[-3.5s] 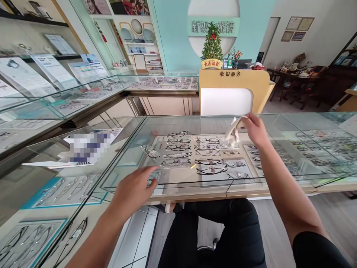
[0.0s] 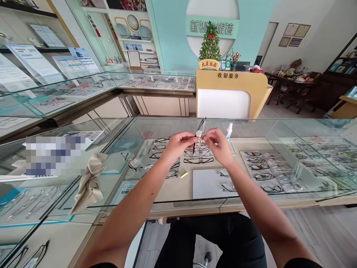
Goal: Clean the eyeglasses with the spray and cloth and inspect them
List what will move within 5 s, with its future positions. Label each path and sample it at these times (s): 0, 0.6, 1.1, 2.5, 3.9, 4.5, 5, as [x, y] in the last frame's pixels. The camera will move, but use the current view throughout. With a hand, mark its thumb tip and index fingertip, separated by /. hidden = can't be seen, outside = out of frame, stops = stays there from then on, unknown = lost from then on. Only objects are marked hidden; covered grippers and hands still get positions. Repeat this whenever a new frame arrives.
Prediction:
small white spray bottle: [229, 132] [229, 132] [229, 132] [226, 127] [171, 143] [179, 145] [171, 138]
dark thin-framed eyeglasses with tag: [200, 136] [204, 135] [204, 135] [249, 122] [186, 135] [191, 130] [197, 131]
left hand: [201, 139]/[197, 138] [206, 139]/[201, 139] [185, 129]/[181, 130] [229, 129]/[227, 123] [176, 130]/[176, 147] [183, 137]/[179, 151] [173, 130]/[174, 143]
right hand: [203, 137]/[204, 137] [209, 136]/[209, 138] [212, 139]/[214, 142] [252, 119]/[249, 123] [183, 142]/[187, 147] [189, 135]/[192, 142] [195, 132]/[196, 139]

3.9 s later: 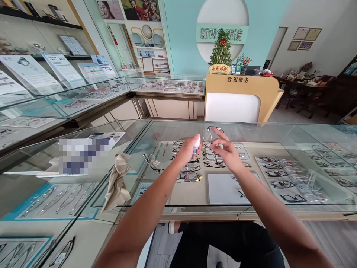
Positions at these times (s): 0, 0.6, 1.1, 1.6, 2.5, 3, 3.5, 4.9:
beige cleaning cloth: [117, 183] [117, 183] [117, 183] [117, 183] [115, 178] [121, 183] [118, 174] [223, 145]
small white spray bottle: [196, 144] [202, 147] [194, 140] [163, 133] [163, 138] stops
dark thin-framed eyeglasses with tag: [210, 137] [216, 132] [222, 134] [225, 134] [227, 137] [224, 136] [224, 135] [224, 129]
left hand: [201, 132]/[199, 149] [208, 139]/[202, 153] [197, 132]/[195, 145] [167, 137]/[166, 134] [151, 144]/[148, 145] [128, 165]/[120, 172] [108, 153]/[105, 158] [221, 137]/[212, 143]
right hand: [208, 144]/[211, 149] [216, 138]/[216, 144] [221, 134]/[221, 142] [226, 133]/[226, 138] [227, 132]/[227, 135] [225, 133]/[225, 138] stops

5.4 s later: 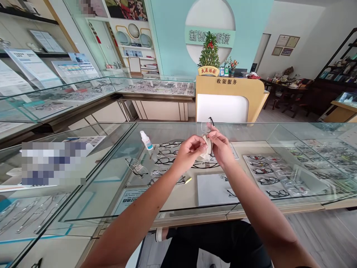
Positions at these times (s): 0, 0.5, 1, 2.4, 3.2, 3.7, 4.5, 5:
beige cleaning cloth: [205, 149] [206, 155] [206, 154] [206, 154] [204, 156] stops
left hand: [211, 145]/[203, 146] [212, 145]/[208, 151] [212, 148]/[210, 147] [214, 148]/[209, 149] [212, 151]/[208, 148] [205, 142]/[204, 148] [208, 147]/[205, 148] [211, 146]/[204, 149]

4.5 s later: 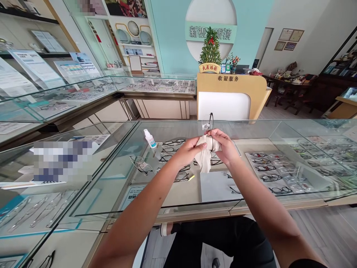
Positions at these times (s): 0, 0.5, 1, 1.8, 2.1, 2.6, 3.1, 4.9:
beige cleaning cloth: [205, 153] [204, 153] [196, 145] [195, 145] [195, 145] [192, 146] [196, 142] [173, 146]
dark thin-framed eyeglasses with tag: [209, 130] [206, 130] [209, 127] [203, 139] [202, 139] [199, 140] [203, 139] [211, 133]
left hand: [211, 144]/[208, 145] [215, 144]/[207, 146] [195, 127]/[195, 138] [202, 135]/[201, 138] [205, 136]/[201, 135] [195, 127]/[197, 138] [207, 139]/[198, 134] [174, 119]/[175, 127]
right hand: [211, 132]/[211, 136] [209, 134]/[208, 138] [213, 132]/[214, 137] [204, 140]/[205, 145] [201, 143]/[200, 148] [198, 145]/[198, 149] [202, 141]/[202, 146] [212, 132]/[215, 140]

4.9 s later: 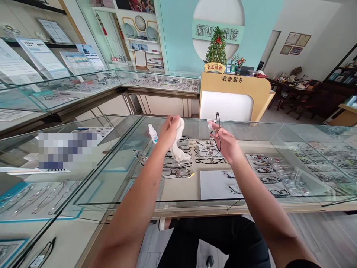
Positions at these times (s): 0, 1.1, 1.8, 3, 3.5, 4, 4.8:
dark thin-framed eyeglasses with tag: [215, 132] [204, 133] [207, 131] [211, 75] [209, 75] [208, 75] [211, 72]
left hand: [179, 115]/[179, 124] [209, 140]/[199, 123] [206, 134]/[191, 120] [201, 92]/[175, 54] [199, 94]/[172, 52] [200, 92]/[173, 54] [204, 92]/[178, 53]
right hand: [217, 130]/[218, 139] [219, 136]/[215, 136] [212, 137]/[217, 127] [218, 92]/[233, 51] [221, 93]/[233, 61] [223, 93]/[236, 58] [225, 93]/[241, 56]

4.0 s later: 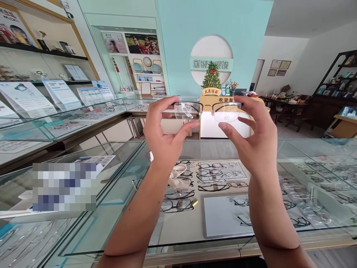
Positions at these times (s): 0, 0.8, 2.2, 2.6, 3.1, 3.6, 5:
left hand: [201, 126]/[176, 98] [205, 127]/[181, 99] [197, 124]/[166, 96] [201, 125]/[165, 96] [195, 132]/[161, 99] [196, 128]/[163, 97] [192, 126]/[162, 97]
right hand: [222, 125]/[231, 98] [224, 125]/[234, 95] [222, 124]/[229, 96] [248, 109]/[233, 99] [246, 108]/[234, 105] [246, 107]/[236, 106] [243, 109]/[234, 107]

